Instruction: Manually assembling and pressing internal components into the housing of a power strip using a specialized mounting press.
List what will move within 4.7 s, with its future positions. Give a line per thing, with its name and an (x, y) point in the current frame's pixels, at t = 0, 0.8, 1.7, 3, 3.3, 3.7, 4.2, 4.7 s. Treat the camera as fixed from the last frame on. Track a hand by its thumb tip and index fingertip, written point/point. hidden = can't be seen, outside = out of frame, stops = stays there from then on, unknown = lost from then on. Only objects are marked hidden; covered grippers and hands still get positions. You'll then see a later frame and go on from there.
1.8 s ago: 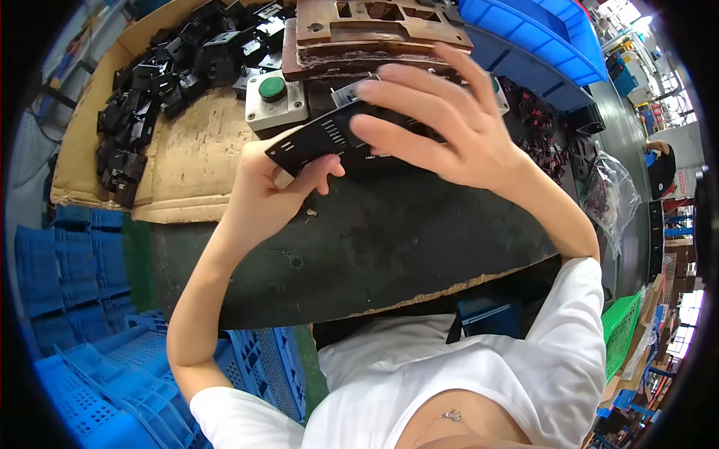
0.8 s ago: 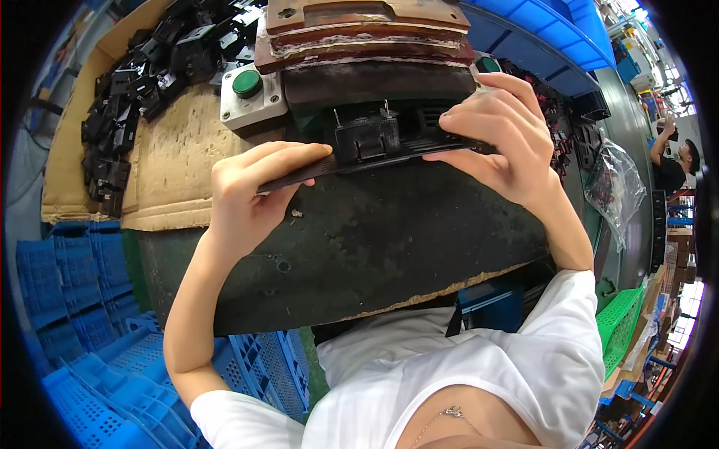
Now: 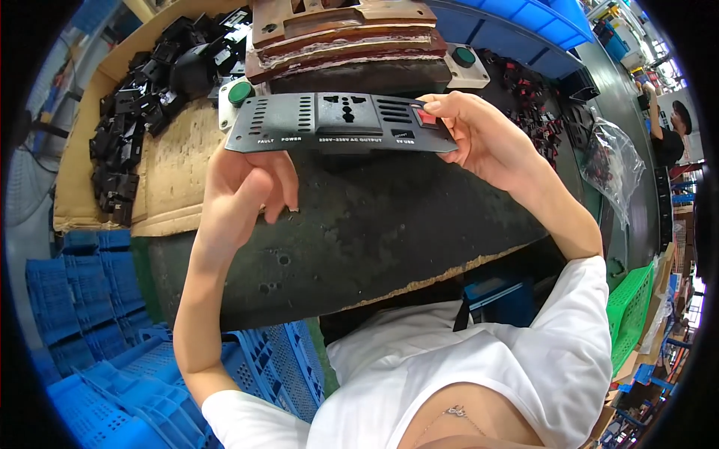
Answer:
black power strip faceplate: (343, 122) (206, 119) hidden hidden hidden hidden hidden hidden
black power strip faceplate: (371, 131) (371, 131) (371, 131) (386, 67) (318, 10) (333, 0) (348, 4) (348, 4)
black socket module: hidden hidden hidden hidden (167, 132) (159, 128) (173, 130) (186, 108)
left hand: (259, 177)/(289, 136) (207, 155)/(174, 116) unknown
right hand: (431, 104)/(408, 107) (431, 133)/(417, 118) (425, 114)/(422, 94) (436, 74)/(422, 58) (345, 12)/(340, 2) (365, 0)/outside (527, 83)/(518, 76) (500, 79)/(499, 70)

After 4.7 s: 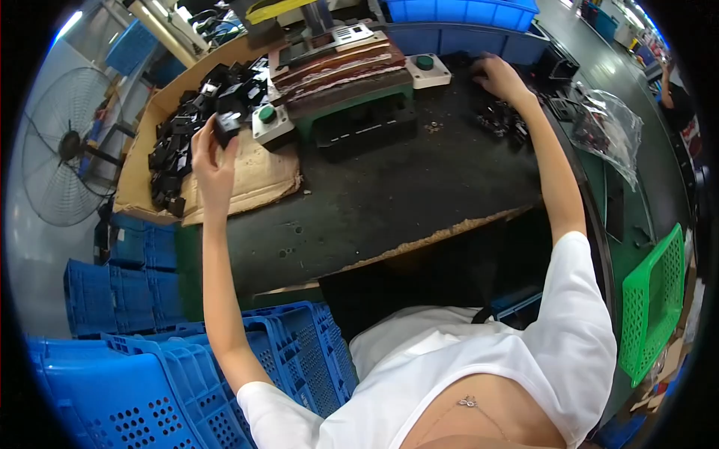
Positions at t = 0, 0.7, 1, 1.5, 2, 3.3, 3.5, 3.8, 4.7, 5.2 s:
black power strip faceplate: (328, 43) (328, 43) (328, 43) (328, 43) (328, 43) (328, 43) (328, 43) (324, 44) (312, 47) (281, 130)
black socket module: (227, 127) (318, 39) (318, 39) (319, 42) (319, 42) (319, 42) (319, 42) (318, 42) (318, 42) (311, 81)
small red rocker switch: hidden hidden hidden (466, 86) (425, 50) (372, 42) hidden hidden hidden hidden
left hand: (235, 136)/(217, 114) (315, 50)/(317, 28) (313, 54)/(316, 33) (268, 74)/(266, 46) (265, 143)/(265, 122) (264, 139)/(268, 127) (264, 140)/(267, 127) (262, 142)/(262, 125) (255, 138)/(251, 123) (289, 165)/(276, 150)
right hand: (478, 79)/(475, 71) (478, 96)/(476, 87) (476, 97)/(478, 88) (466, 85)/(464, 79) (435, 52)/(419, 40) (443, 60)/(426, 53) (445, 62)/(425, 54) (437, 60)/(424, 54) (331, 54)/(315, 36) (305, 134)/(274, 114)

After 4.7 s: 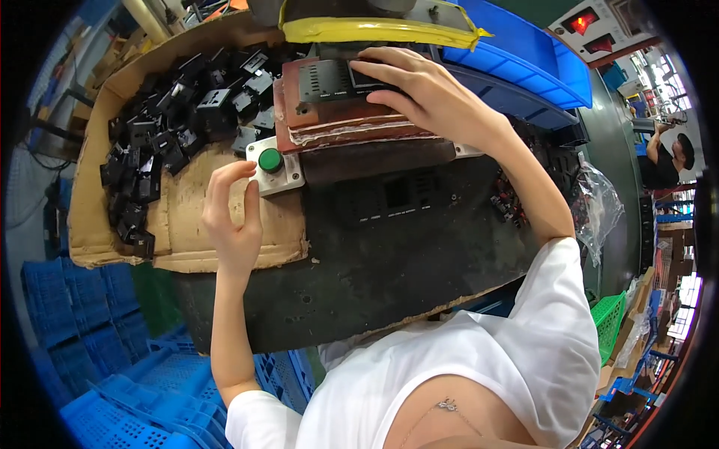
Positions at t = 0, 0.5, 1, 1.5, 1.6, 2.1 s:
black power strip faceplate: (357, 79) (302, 197) (328, 208) (338, 218) (340, 218) (354, 218)
black socket module: (366, 74) (348, 133) (331, 193) (333, 202) (335, 203) (341, 203)
left hand: (254, 181)/(252, 164) (300, 225)/(280, 198) (318, 224)/(308, 224) (317, 225)/(304, 231) (316, 226)/(301, 231) (316, 224)/(311, 224)
right hand: (377, 96)/(362, 59) (340, 220)/(311, 201) (367, 207)/(370, 191) (368, 224)/(377, 215) (369, 227)/(378, 216) (409, 219)/(412, 205)

